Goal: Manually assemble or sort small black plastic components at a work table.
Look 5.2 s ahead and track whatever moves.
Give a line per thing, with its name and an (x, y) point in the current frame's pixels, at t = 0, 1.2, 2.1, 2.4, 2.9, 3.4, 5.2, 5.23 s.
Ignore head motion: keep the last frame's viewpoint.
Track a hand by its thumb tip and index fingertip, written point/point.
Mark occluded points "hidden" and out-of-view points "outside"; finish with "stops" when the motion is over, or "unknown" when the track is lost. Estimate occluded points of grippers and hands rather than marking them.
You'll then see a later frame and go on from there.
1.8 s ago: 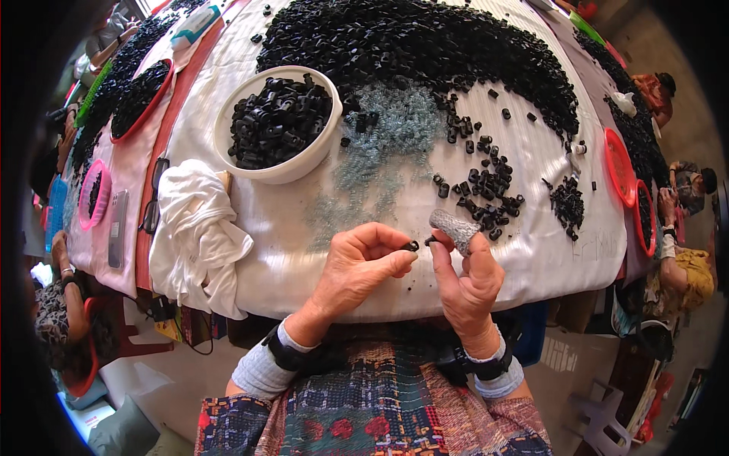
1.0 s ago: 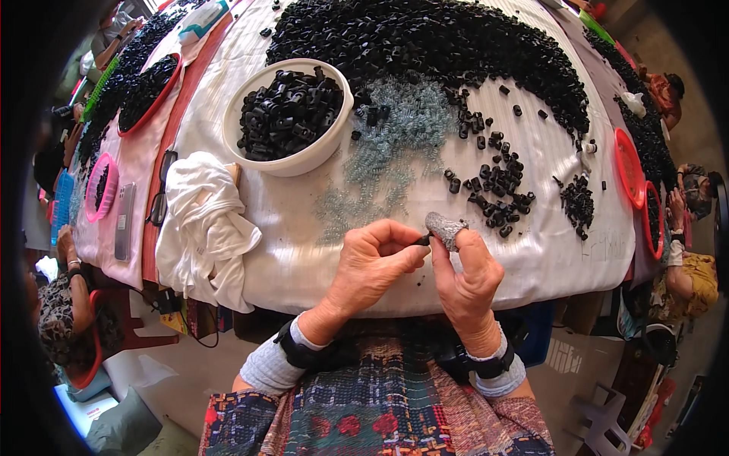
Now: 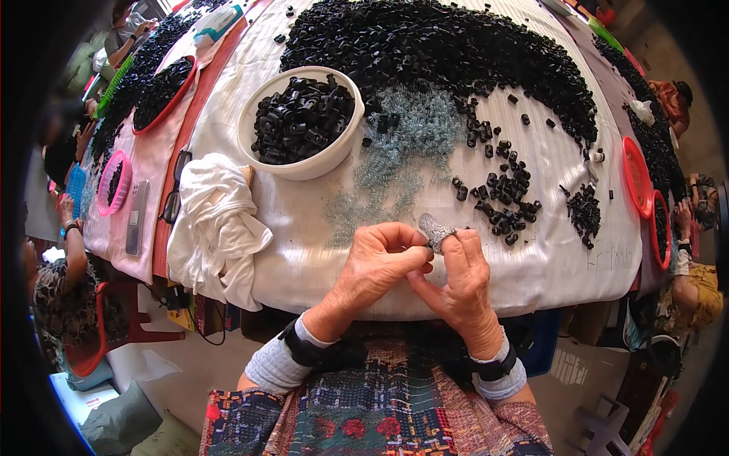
small black plastic cap: (461, 193) (461, 193) (461, 193) (461, 193) (461, 193) (449, 214) (404, 244) (403, 243)
left hand: (426, 252)/(426, 247) (421, 237)/(423, 243) (430, 264)/(429, 273) (347, 177)/(366, 189) (329, 161)/(352, 160) (411, 229)/(418, 227) (393, 249)/(402, 238) (393, 250)/(403, 238)
right hand: (418, 267)/(437, 239) (418, 256)/(438, 243) (423, 268)/(442, 261) (465, 245)/(482, 225) (481, 214)/(484, 191) (449, 222)/(454, 201) (442, 232)/(439, 210) (436, 232)/(433, 210)

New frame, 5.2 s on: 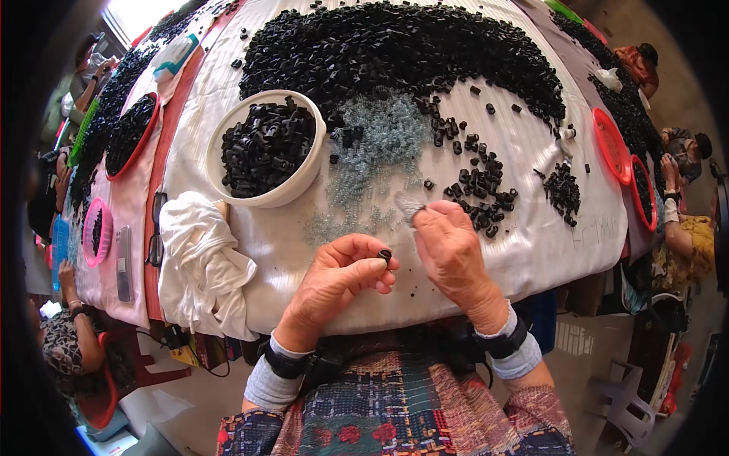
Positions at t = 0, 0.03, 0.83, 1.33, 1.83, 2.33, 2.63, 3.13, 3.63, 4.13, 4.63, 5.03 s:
small black plastic cap: (385, 255) (384, 254) (401, 254) (412, 256) (414, 254) (415, 257) (415, 257) (410, 255) stops
small black plastic insert: (444, 231) (444, 231) (444, 231) (444, 231) (444, 231) (444, 231) (444, 231) (444, 231) (443, 229) (427, 241) (418, 245) (418, 246)
left hand: (376, 262)/(383, 250) (376, 262)/(383, 249) (402, 264)/(401, 251) (413, 265)/(411, 250) (415, 262)/(414, 250) (413, 267)/(414, 253) (413, 266)/(413, 253) (407, 264)/(407, 253) (405, 265)/(405, 254) (408, 262)/(409, 254) stops
right hand: (422, 236)/(416, 216) (416, 237)/(410, 216) (423, 259)/(420, 245) (428, 257)/(425, 238) (430, 258)/(429, 239) (431, 266)/(431, 249) (441, 263)/(442, 246) (469, 236)/(470, 223) (449, 233)/(453, 220) (438, 246)/(442, 228) (426, 252)/(430, 237) (427, 252)/(430, 240)

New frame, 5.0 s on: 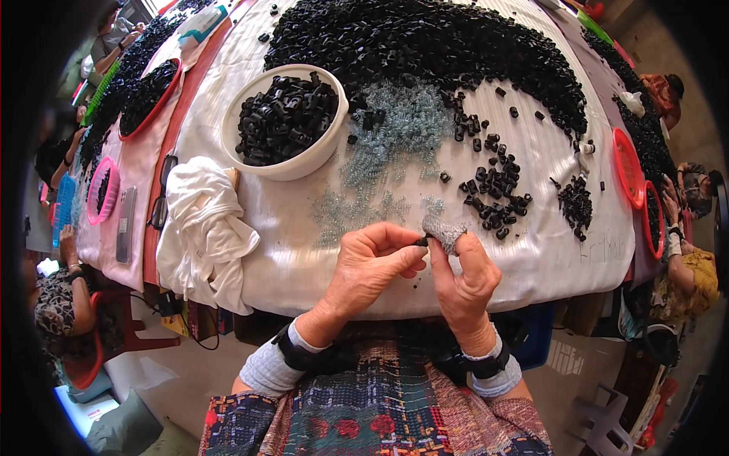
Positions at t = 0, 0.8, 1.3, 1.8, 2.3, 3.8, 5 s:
left hand: (419, 251)/(419, 241) (418, 245)/(419, 241) (422, 250)/(424, 248) (407, 235)/(415, 241) (415, 243)/(419, 247) (266, 110)/(292, 109) (394, 243)/(403, 239)
right hand: (437, 245)/(441, 232) (428, 254)/(449, 227) (417, 263)/(434, 243) (416, 253)/(432, 244) (415, 257)/(438, 237) (457, 227)/(458, 200) (472, 215)/(473, 195)

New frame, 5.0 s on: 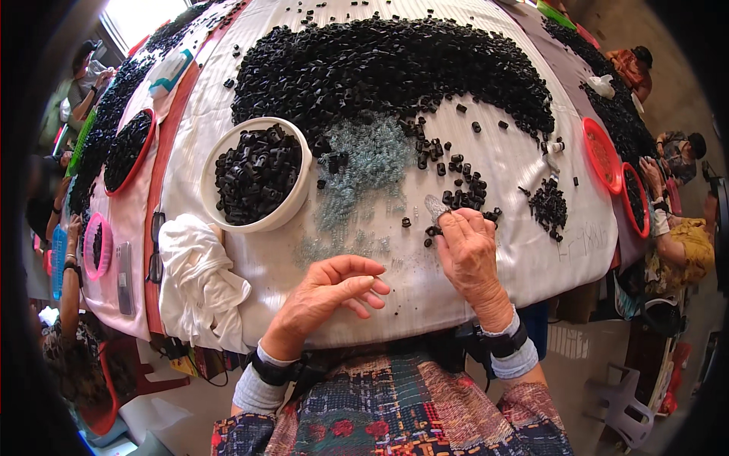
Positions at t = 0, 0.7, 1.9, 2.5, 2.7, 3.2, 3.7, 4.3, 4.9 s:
small black plastic cap: (432, 231) (417, 255) (379, 271) (377, 273) (366, 264) (336, 252) (374, 269) (383, 270) (387, 268)
small black plastic insert: hidden hidden (427, 233) (427, 233) (427, 233) (427, 233) (427, 233) (418, 248) (394, 262)
left hand: (369, 278)/(379, 270) (384, 272)/(391, 264) (376, 279)/(376, 266) (375, 282)/(378, 269) (362, 275)/(365, 263) (328, 261)/(332, 250) (367, 277)/(371, 265) (378, 277)/(381, 267) (386, 277)/(386, 266)
right hand: (443, 237)/(441, 219) (427, 265)/(420, 238) (398, 281)/(391, 262) (393, 276)/(393, 263) (393, 281)/(393, 267) (373, 302)/(367, 288) (445, 234)/(443, 220) (427, 249)/(432, 231) (402, 268)/(409, 252)

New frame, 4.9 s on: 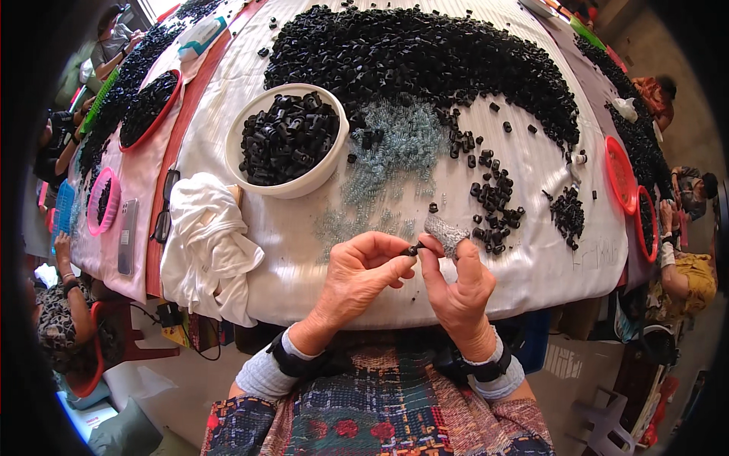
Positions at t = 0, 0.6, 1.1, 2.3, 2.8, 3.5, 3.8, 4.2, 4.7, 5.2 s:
small black plastic cap: (410, 251) (407, 251) (408, 250) (414, 257) (411, 262) (410, 255) (415, 253) (413, 259) (417, 263) (411, 266)
right hand: (426, 253)/(438, 235) (423, 252)/(430, 248) (422, 252)/(426, 239) (408, 269)/(422, 252) (404, 271)/(419, 253) (400, 269)/(414, 252) (407, 264)/(420, 250) (404, 266)/(417, 255) (405, 273)/(423, 258) (406, 273)/(421, 260)

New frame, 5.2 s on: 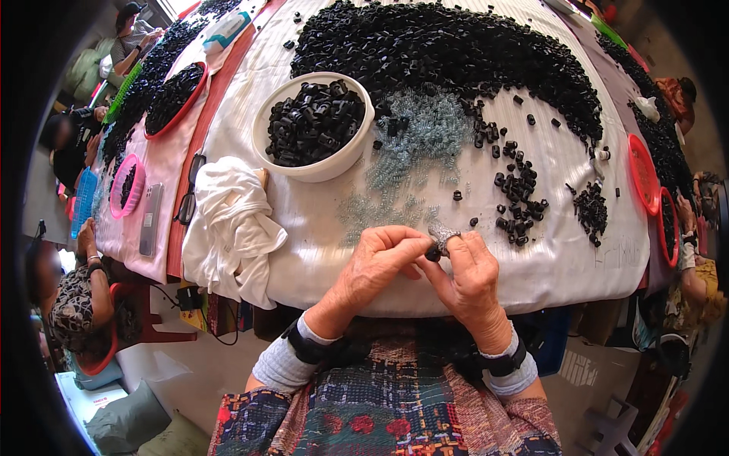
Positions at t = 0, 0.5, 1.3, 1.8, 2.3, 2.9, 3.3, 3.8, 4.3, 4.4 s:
small black plastic cap: (433, 252) (424, 220) hidden hidden hidden hidden hidden hidden hidden hidden
small black plastic cap: hidden hidden hidden (500, 224) (495, 223) (456, 241) (422, 255) (410, 238) stops
left hand: (428, 244)/(432, 246) (418, 226)/(425, 233) (296, 135)/(325, 131) (431, 252)/(440, 251) (433, 246)/(440, 248) (437, 253)/(436, 247) (419, 262)/(421, 252) (406, 243)/(410, 238) stops
right hand: (428, 260)/(444, 247) (434, 265)/(452, 234) (507, 225)/(511, 208) (526, 215)/(528, 201) (499, 235)/(503, 211) (448, 266)/(447, 248) (438, 264)/(438, 251) (455, 226)/(450, 211) (473, 236)/(471, 215) (474, 236)/(474, 217)

